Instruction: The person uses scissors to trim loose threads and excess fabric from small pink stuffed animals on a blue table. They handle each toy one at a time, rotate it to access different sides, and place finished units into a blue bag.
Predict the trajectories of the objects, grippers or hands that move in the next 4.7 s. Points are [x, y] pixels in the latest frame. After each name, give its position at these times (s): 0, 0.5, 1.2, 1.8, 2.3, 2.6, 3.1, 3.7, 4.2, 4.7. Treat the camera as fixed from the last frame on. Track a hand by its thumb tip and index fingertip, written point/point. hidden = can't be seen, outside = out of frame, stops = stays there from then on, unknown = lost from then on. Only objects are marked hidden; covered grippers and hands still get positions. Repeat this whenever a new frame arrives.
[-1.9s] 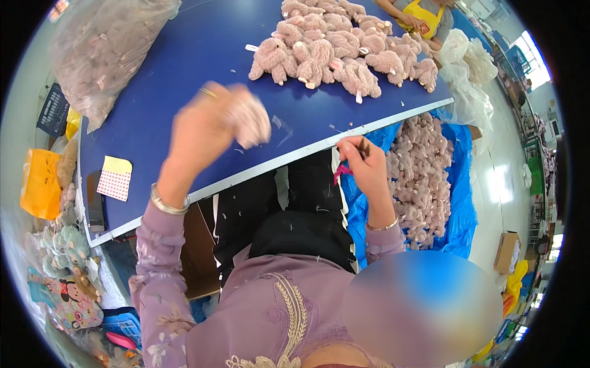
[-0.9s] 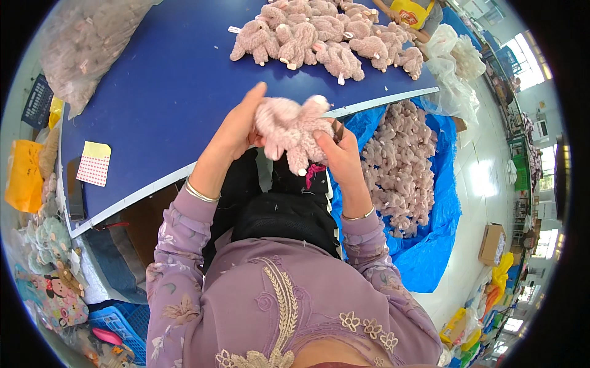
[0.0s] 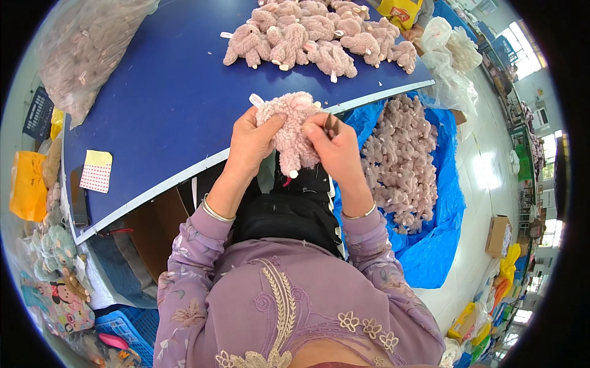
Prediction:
pink plush bunny: [291, 129] [287, 122] [292, 125] [299, 130] [309, 135] [307, 124] [302, 116] [311, 115] [313, 122] [281, 96]
thread snips with pink cord: [331, 126] [322, 143] [313, 130] [325, 137] [337, 134] [344, 132] [360, 132] [351, 130] [357, 126] [337, 141]
left hand: [282, 113]/[282, 109] [272, 111]/[275, 108] [285, 116]/[286, 110] [291, 118]/[294, 113] [287, 122]/[293, 107] [292, 116]/[294, 100] [286, 114]/[295, 106] [295, 116]/[300, 113] [306, 150]/[312, 137] [291, 100]/[298, 91]
right hand: [309, 127]/[308, 129] [313, 143]/[318, 146] [305, 133]/[318, 143] [315, 134]/[321, 125] [354, 123]/[327, 130] [323, 134]/[322, 130] [360, 116]/[342, 124] [332, 125]/[329, 116] [338, 121]/[334, 115] [324, 128]/[321, 132]

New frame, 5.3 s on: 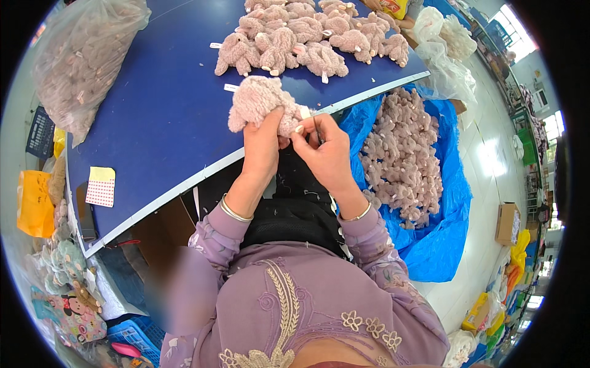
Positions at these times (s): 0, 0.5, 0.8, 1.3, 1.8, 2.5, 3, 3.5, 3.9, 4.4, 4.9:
pink plush bunny: [265, 107] [270, 111] [280, 115] [296, 123] [477, 129] hidden hidden hidden hidden hidden hidden
pink plush bunny: [237, 54] [237, 54] [237, 54] [237, 54] [239, 52] [286, 100] [279, 103] [280, 100] [285, 101] [297, 110] [284, 103]
thread snips with pink cord: [317, 132] [332, 132] [343, 135] [356, 124] [383, 139] [335, 111] [303, 147] [336, 133] [334, 132] [335, 133] [329, 135]
left hand: [279, 110]/[284, 105] [283, 119]/[287, 109] [287, 119]/[292, 105] [305, 136]/[309, 119] [243, 56]/[230, 41] [277, 118]/[267, 96] [279, 107]/[289, 100] [282, 115]/[286, 97] [289, 106]/[301, 103] [300, 111]/[308, 113] [295, 108]/[298, 109]
right hand: [295, 135]/[303, 132] [312, 125]/[317, 122] [318, 138]/[321, 137] [333, 129]/[332, 120] [398, 118]/[383, 111] [312, 111]/[309, 107] [292, 154]/[284, 144] [310, 134]/[318, 131] [308, 133]/[320, 118] [318, 127]/[321, 123] [312, 131]/[316, 126]

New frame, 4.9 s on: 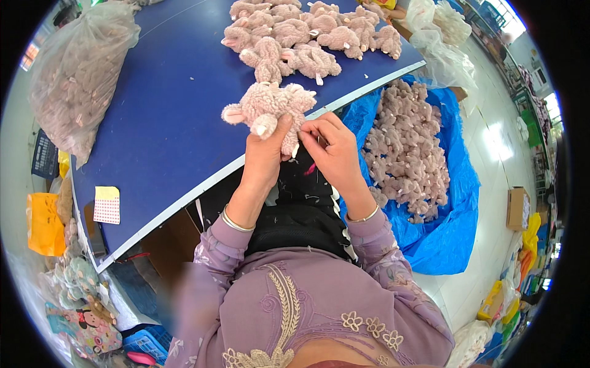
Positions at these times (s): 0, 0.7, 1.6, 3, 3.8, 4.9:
pink plush bunny: [265, 60] [265, 60] [279, 80] [284, 125] [278, 131] [287, 128]
thread snips with pink cord: [322, 140] [328, 118] [349, 119] [316, 139] [343, 135] [316, 136]
left hand: [285, 115]/[289, 115] [286, 124]/[290, 114] [275, 85]/[270, 84] [287, 119]/[285, 113] [274, 114]/[265, 106] [288, 116]/[274, 105]
right hand: [304, 136]/[308, 132] [304, 120]/[306, 104] [334, 116]/[324, 115] [294, 139]/[299, 132] [344, 119]/[334, 135] [306, 142]/[314, 141]

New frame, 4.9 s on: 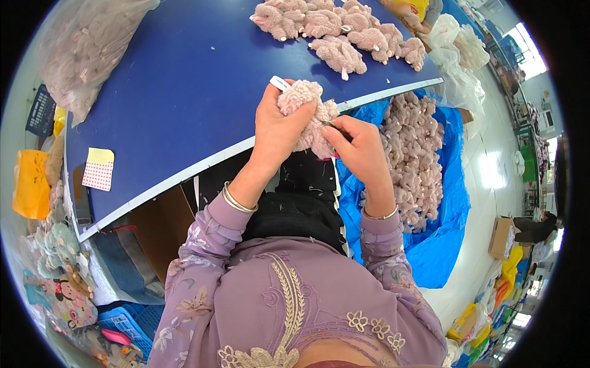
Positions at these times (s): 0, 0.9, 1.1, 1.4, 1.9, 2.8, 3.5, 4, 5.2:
pink plush bunny: [309, 115] [330, 139] [349, 127] [491, 182] hidden hidden hidden hidden hidden
pink plush bunny: [338, 54] [338, 54] [338, 54] [348, 56] [308, 72] [305, 108] [299, 116] [282, 109] [295, 96]
thread snips with pink cord: [336, 128] [362, 135] [373, 142] [410, 152] [370, 133] [371, 133] [368, 135] hidden [352, 129]
left hand: [313, 102]/[299, 90] [341, 121]/[337, 110] [362, 111]/[360, 99] [361, 63]/[362, 40] [307, 63]/[313, 53] [295, 96]/[300, 85] [289, 88]/[303, 82] [280, 78]/[294, 84] [277, 76]/[286, 73]
right hand: [326, 132]/[332, 133] [345, 144]/[343, 131] [355, 146]/[351, 136] [429, 138]/[411, 122] [360, 127]/[350, 128] [356, 126]/[354, 120] [351, 130]/[348, 126] [326, 143]/[319, 139] [332, 123]/[329, 118]

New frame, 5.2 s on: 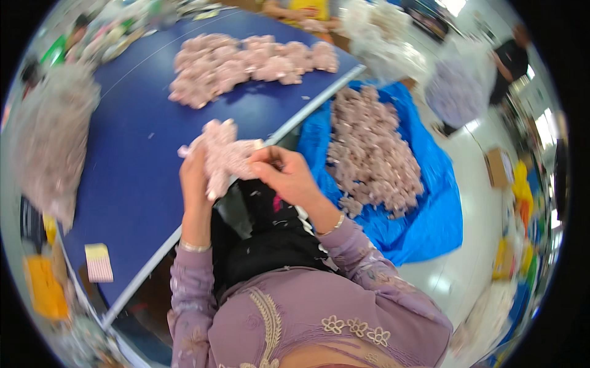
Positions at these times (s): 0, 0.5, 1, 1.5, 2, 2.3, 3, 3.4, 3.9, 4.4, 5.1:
pink plush bunny: [224, 155] [216, 147] [220, 140] [211, 138] [218, 146] [219, 146] hidden hidden hidden hidden hidden
pink plush bunny: [189, 91] [189, 91] [189, 91] [189, 91] [189, 91] [189, 91] [192, 88] [194, 115] [176, 109] [179, 104] [183, 115]
thread snips with pink cord: [275, 164] [258, 151] [279, 141] [257, 162] [274, 130] [269, 132] [362, 126] [270, 114] [189, 93] [195, 90] [202, 80]
left hand: [202, 145]/[210, 138] [198, 136]/[208, 130] [194, 137]/[204, 131] [191, 140]/[200, 140] [193, 142]/[206, 131] [198, 140]/[211, 130] [205, 92]/[188, 78] [188, 128]/[181, 118] [151, 115]/[145, 114] [153, 113]/[155, 116] [170, 113]/[170, 106]
right hand: [254, 167]/[252, 164] [234, 167]/[240, 161] [254, 146]/[261, 141] [235, 166]/[242, 157] [249, 144]/[252, 127] [242, 141]/[242, 132] [341, 118]/[337, 112] [258, 113]/[254, 120] [180, 108]/[179, 110] [183, 95]/[184, 102] [192, 87]/[190, 88]

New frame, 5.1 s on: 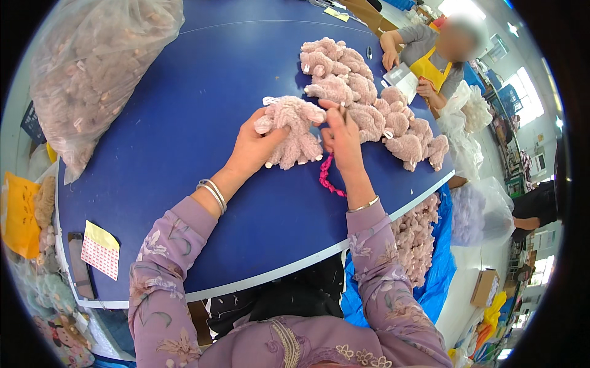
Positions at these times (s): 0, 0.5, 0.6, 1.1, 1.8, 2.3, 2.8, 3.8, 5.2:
pink plush bunny: [291, 130] [292, 135] [264, 118] [266, 116] [272, 123] [472, 252] hidden hidden hidden
pink plush bunny: [367, 122] [367, 122] [367, 122] [367, 122] [367, 122] [362, 120] [298, 132] [287, 124] [283, 123]
pink plush bunny: [331, 90] [331, 90] [331, 90] [331, 90] [331, 90] [331, 90] [278, 83] stops
thread snips with pink cord: [343, 112] [338, 116] [363, 115] [305, 133] [317, 128] [380, 117] [331, 127] [337, 128] [306, 131]
left hand: [286, 126]/[285, 112] [255, 106]/[269, 120] [232, 98]/[248, 102] [232, 95]/[253, 106] [237, 94]/[257, 102] [245, 97]/[258, 101] [294, 129]/[287, 111] [271, 122]/[282, 116] [270, 122]/[279, 115]
right hand: [328, 113]/[319, 107] [319, 116]/[316, 126] [347, 107]/[338, 121] [279, 145]/[288, 115] [296, 128]/[293, 122] [360, 119]/[377, 107] [313, 137]/[312, 122] [313, 133]/[311, 137] [302, 134]/[307, 138]

